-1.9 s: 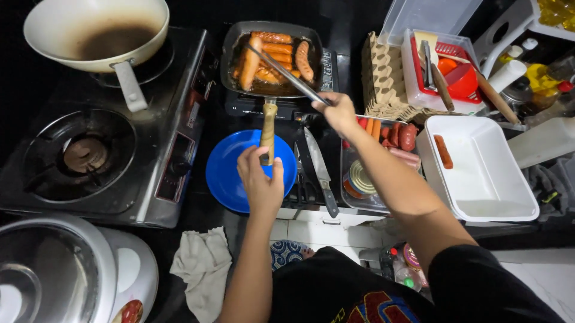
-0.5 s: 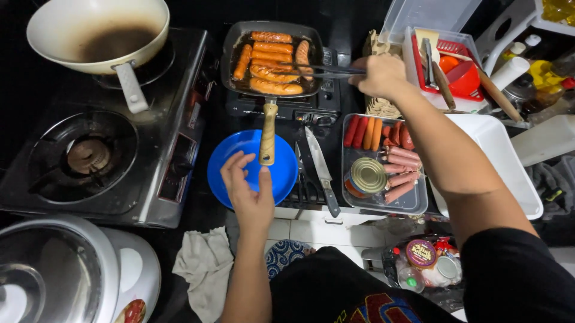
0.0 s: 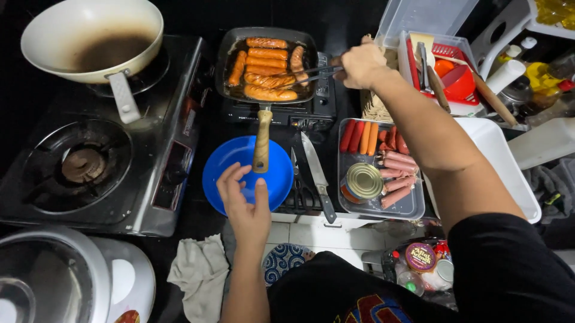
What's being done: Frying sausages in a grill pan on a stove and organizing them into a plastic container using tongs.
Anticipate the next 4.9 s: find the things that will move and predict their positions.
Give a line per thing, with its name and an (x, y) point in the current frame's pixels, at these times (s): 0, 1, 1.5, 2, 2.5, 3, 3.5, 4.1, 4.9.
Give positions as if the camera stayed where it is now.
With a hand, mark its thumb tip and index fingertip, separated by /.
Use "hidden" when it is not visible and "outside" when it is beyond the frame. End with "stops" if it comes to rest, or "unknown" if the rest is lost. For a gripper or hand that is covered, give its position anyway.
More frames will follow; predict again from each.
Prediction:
metal tongs: (310, 74) (333, 85) (329, 83) (312, 71) (300, 91) (306, 77) (313, 64) (312, 42) (307, 45)
left hand: (260, 182)/(251, 168) (276, 179)/(268, 168) (275, 189)/(267, 176) (270, 196)/(261, 183) (256, 200)/(248, 186) (258, 196)/(251, 182) (264, 185)/(254, 171) (264, 182)/(254, 169) (262, 190)/(252, 176)
right hand: (337, 75)/(337, 74) (354, 101)/(368, 96) (350, 89)/(360, 87) (316, 98)/(320, 100) (305, 104)/(297, 101) (369, 71)/(367, 65) (340, 70)/(344, 65) (338, 41)/(344, 39) (330, 53)/(331, 54)

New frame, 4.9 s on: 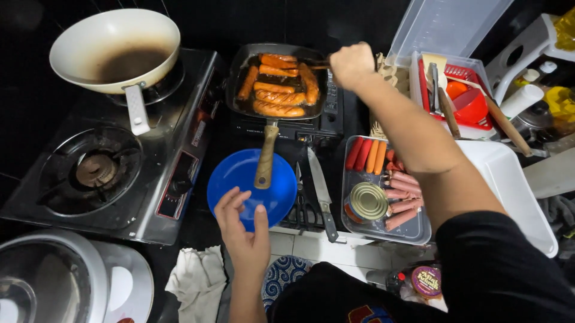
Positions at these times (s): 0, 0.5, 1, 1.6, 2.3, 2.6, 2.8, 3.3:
metal tongs: (316, 64) (315, 61) (312, 61) (314, 67) (361, 119) (509, 231) (500, 217) (492, 197)
thin fried orange sausage: (280, 58) (279, 53) (277, 61) (281, 62) (313, 78) (461, 169) (455, 171) (442, 168)
left hand: (260, 208)/(251, 194) (272, 178)/(260, 166) (275, 178)/(261, 165) (282, 194)/(271, 180) (368, 245)/(368, 228) (398, 278)/(399, 268) (406, 265)/(410, 254) (363, 162)/(351, 155)
right hand: (338, 72)/(340, 73) (341, 66)/(338, 67) (331, 60)/(330, 66) (334, 66)/(333, 72) (386, 146)/(394, 150) (535, 279)/(542, 270) (519, 255)/(524, 248) (518, 221)/(517, 216)

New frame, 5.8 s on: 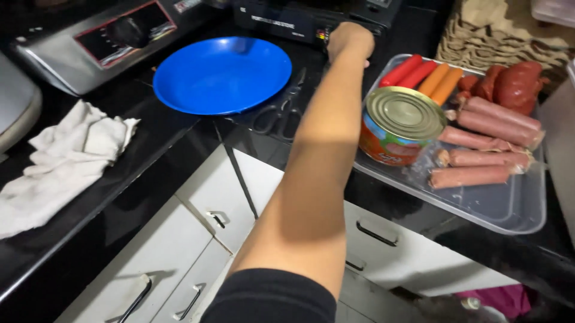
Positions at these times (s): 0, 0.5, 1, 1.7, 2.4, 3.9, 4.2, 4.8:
metal tongs: hidden hidden outside (483, 107) (487, 116) outside outside outside
smooth pale orange sausage: (447, 86) (447, 86) (447, 86) (447, 86) (455, 71) outside outside outside
left hand: (352, 42)/(356, 44) (352, 53)/(360, 47) (378, 54)/(355, 37) outside outside outside outside outside

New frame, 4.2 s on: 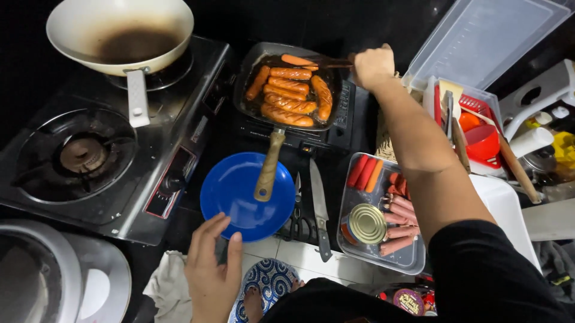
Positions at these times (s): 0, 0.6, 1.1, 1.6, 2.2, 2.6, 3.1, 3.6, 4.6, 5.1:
metal tongs: (331, 63) (330, 68) (410, 128) (394, 206) (402, 207) (405, 155) (333, 66) (306, 48) (336, 65) (350, 73)
thin fried orange sausage: (257, 83) (257, 83) (257, 83) (257, 83) (257, 83) (257, 83) (257, 83) (257, 83) (257, 78) (310, 54)
smooth pale orange sausage: (374, 176) (374, 176) (374, 176) (374, 176) (382, 180) (371, 110) (303, 61) stops
left hand: (236, 236)/(227, 220) (250, 235)/(243, 216) (279, 209)/(278, 193) (307, 180)/(307, 167) (287, 174)/(285, 160) (283, 170)/(269, 155) (281, 178)/(259, 161) (266, 190)/(245, 171) (254, 200)/(237, 178) (285, 191)/(270, 169)
right hand: (352, 68)/(355, 67) (354, 71)/(364, 70) (428, 160)/(439, 164) (400, 237)/(407, 240) (412, 232)/(419, 234) (424, 189)/(432, 183) (356, 70)/(350, 75) (330, 46)/(329, 45) (290, 61)/(295, 65) (378, 93)/(380, 85)

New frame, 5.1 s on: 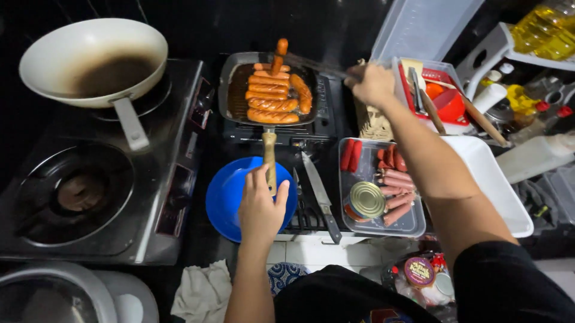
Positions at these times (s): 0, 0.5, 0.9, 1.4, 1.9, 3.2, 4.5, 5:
metal tongs: (319, 66) (318, 78) (324, 80) (328, 83) (535, 205) (488, 180) (316, 89) (298, 80)
thin fried orange sausage: (279, 57) (279, 61) (282, 57) (288, 59) (466, 153) (437, 167) stops
left hand: (286, 182)/(267, 166) (297, 185)/(279, 168) (297, 185)/(280, 170) (316, 183)/(299, 163) (375, 206)/(370, 198) (393, 214)/(392, 205) (258, 238)/(252, 225) (268, 238)/(262, 224)
right hand: (348, 80)/(349, 73) (342, 95)/(341, 87) (342, 97)/(342, 89) (349, 106)/(349, 103) outside (527, 194)/(519, 199) (339, 93)/(341, 90) (323, 74)/(321, 75)

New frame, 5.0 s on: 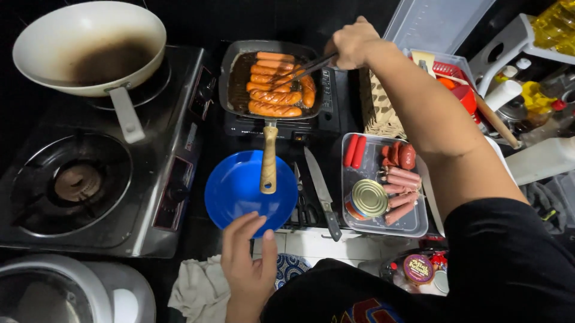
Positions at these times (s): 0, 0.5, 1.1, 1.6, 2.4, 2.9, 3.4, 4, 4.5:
metal tongs: (305, 69) (307, 63) (325, 68) (321, 96) (444, 113) (537, 207) (493, 177) (493, 177) (515, 181)
thin fried orange sausage: (269, 87) (271, 81) (280, 55) (283, 41) (414, 43) (517, 161) (459, 165) stops
left hand: (270, 234)/(263, 219) (276, 233)/(271, 219) (298, 222)/(294, 209) (295, 177)/(279, 159) (375, 209)/(369, 193) (347, 210)/(343, 208) (344, 221)/(338, 213) (373, 213)/(371, 206) (370, 210)/(365, 202)
right hand: (331, 63)/(329, 65) (342, 50)/(337, 56) (355, 79)/(356, 71) (336, 123)/(338, 112) (454, 158)/(453, 146) (558, 242)/(553, 242) (524, 192)/(525, 191) (524, 193)/(525, 194) (553, 204)/(560, 217)

